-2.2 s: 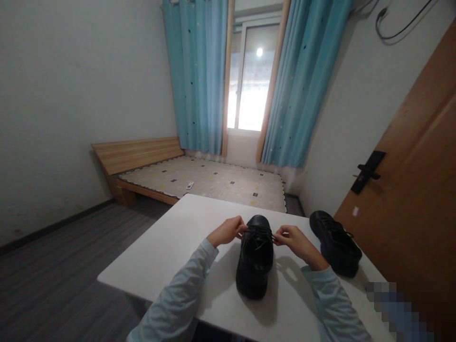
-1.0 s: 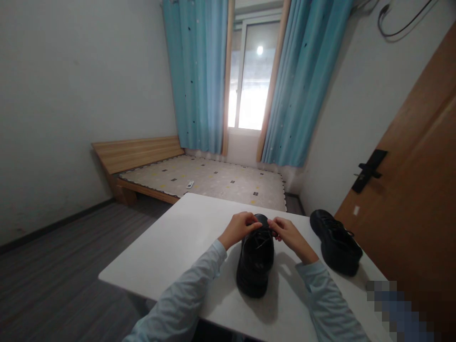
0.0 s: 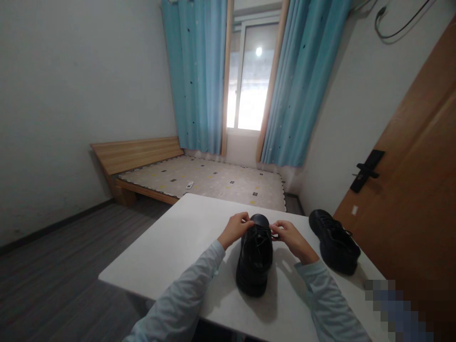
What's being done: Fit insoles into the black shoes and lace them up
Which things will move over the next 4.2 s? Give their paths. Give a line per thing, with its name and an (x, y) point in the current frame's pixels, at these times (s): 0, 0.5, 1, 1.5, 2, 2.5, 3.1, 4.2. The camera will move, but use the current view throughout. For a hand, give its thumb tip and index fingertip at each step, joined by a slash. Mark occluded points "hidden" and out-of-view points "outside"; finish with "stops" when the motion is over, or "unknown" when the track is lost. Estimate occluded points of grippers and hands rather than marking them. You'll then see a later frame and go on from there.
left hand: (253, 223)/(250, 226) (249, 224)/(246, 225) (246, 227)/(243, 227) (247, 231)/(245, 231) (247, 230)/(253, 228) (249, 229)/(255, 231) (263, 231)/(260, 230) (257, 229)/(254, 230)
right hand: (267, 225)/(272, 230) (272, 228)/(278, 234) (274, 233)/(281, 238) (272, 235)/(279, 240) (272, 234)/(273, 231) (273, 234)/(268, 233) (266, 226)/(267, 233) (270, 229)/(271, 236)

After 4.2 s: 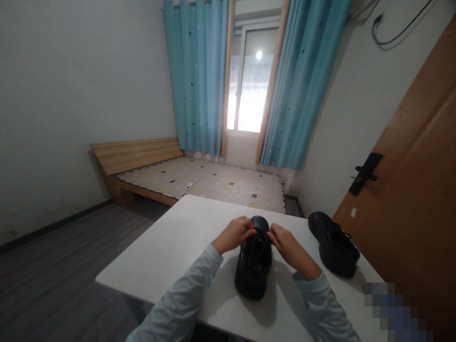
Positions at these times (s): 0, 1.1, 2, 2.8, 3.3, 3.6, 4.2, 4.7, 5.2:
left hand: (255, 231)/(253, 233) (248, 235)/(245, 236) (242, 240)/(241, 243) (260, 235)/(258, 233) (259, 234)/(259, 233) (259, 233)/(258, 233) (255, 229)/(254, 230) (251, 228)/(250, 229) (247, 231)/(246, 232)
right hand: (268, 232)/(269, 239) (273, 240)/(276, 246) (277, 251)/(278, 256) (263, 231)/(262, 234) (263, 231)/(264, 234) (261, 232)/(262, 236) (269, 228)/(272, 233) (272, 235)/(276, 239) (277, 241)/(280, 246)

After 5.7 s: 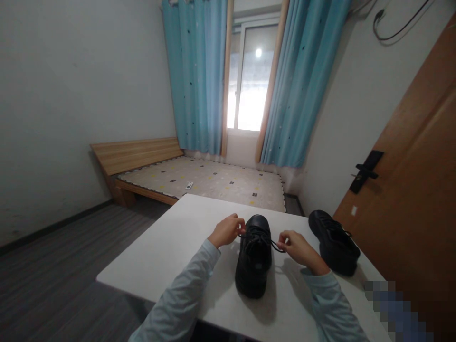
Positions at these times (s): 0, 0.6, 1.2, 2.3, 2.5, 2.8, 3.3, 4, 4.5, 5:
left hand: (244, 231)/(243, 232) (243, 232)/(242, 232) (251, 228)/(255, 224) (250, 238)/(256, 247) (252, 243)/(254, 248) (255, 243)/(256, 246) (253, 241)/(255, 248) (253, 241)/(253, 248) (250, 239)/(250, 237) (256, 223)/(254, 225)
right hand: (278, 244)/(280, 248) (278, 246)/(280, 250) (272, 237)/(268, 226) (267, 243)/(262, 240) (267, 242)/(262, 241) (267, 242)/(262, 241) (267, 241)/(264, 242) (266, 238)/(267, 240) (267, 236)/(268, 238) (273, 227)/(271, 227)

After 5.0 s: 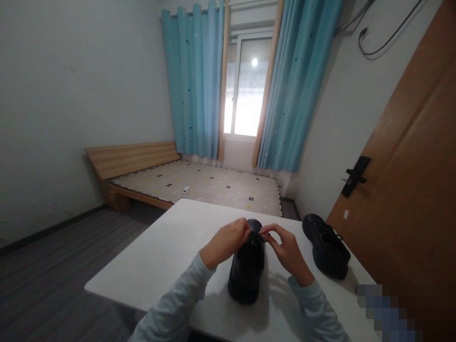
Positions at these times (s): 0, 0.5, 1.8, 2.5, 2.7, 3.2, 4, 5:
left hand: (248, 231)/(247, 233) (247, 220)/(246, 224) (253, 217)/(252, 222) (249, 218)/(250, 217) (251, 224)/(253, 222) (252, 227)/(254, 224) (256, 231)/(252, 228) (259, 239)/(256, 237)
right hand: (264, 234)/(262, 234) (268, 232)/(266, 231) (265, 233)/(263, 234) (263, 224)/(265, 224) (258, 225)/(261, 230) (251, 232)/(250, 231) (256, 230)/(259, 231) (255, 232)/(252, 229)

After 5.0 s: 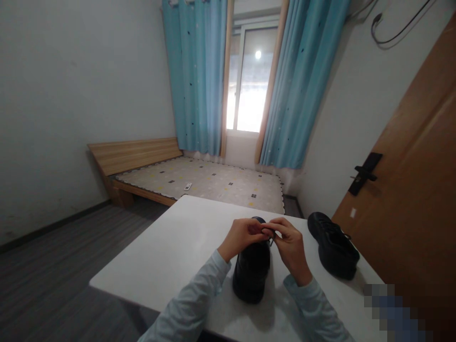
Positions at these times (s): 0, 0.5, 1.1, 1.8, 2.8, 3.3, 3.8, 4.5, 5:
black shoelace: (267, 233) (264, 226) (261, 232) (259, 234) (260, 243) (261, 245) (262, 244) (263, 244) (258, 242)
left hand: (268, 237)/(265, 235) (263, 229)/(261, 227) (254, 230)/(254, 230) (249, 211)/(247, 217) (247, 209)/(242, 214) (244, 209)/(238, 214) (255, 226)/(248, 228) (256, 244)/(253, 237) (254, 238)/(252, 237)
right hand: (265, 229)/(262, 225) (268, 224)/(267, 225) (274, 228)/(274, 231) (280, 222)/(276, 230) (282, 227)/(286, 238) (283, 234)/(288, 242) (280, 235)/(282, 240) (271, 238)/(273, 243) (266, 259)/(273, 266)

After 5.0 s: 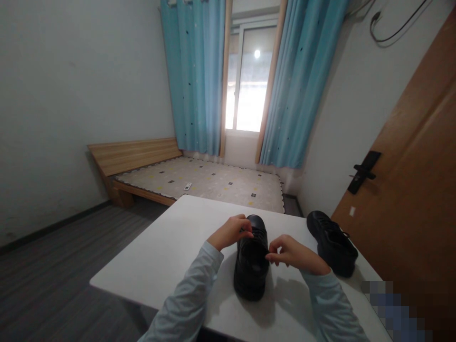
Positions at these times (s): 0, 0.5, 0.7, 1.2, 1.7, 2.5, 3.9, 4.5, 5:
black shoelace: (257, 239) (257, 237) (258, 236) (258, 234) (256, 232) (258, 230) (258, 229) (258, 232) (259, 233)
right hand: (264, 256)/(272, 263) (263, 238)/(256, 240) (265, 237)/(256, 236) (264, 235)/(256, 231) (263, 234)/(256, 231) (262, 233)/(256, 229) (261, 231)/(255, 227) (259, 232)/(260, 233) (266, 236)/(267, 239)

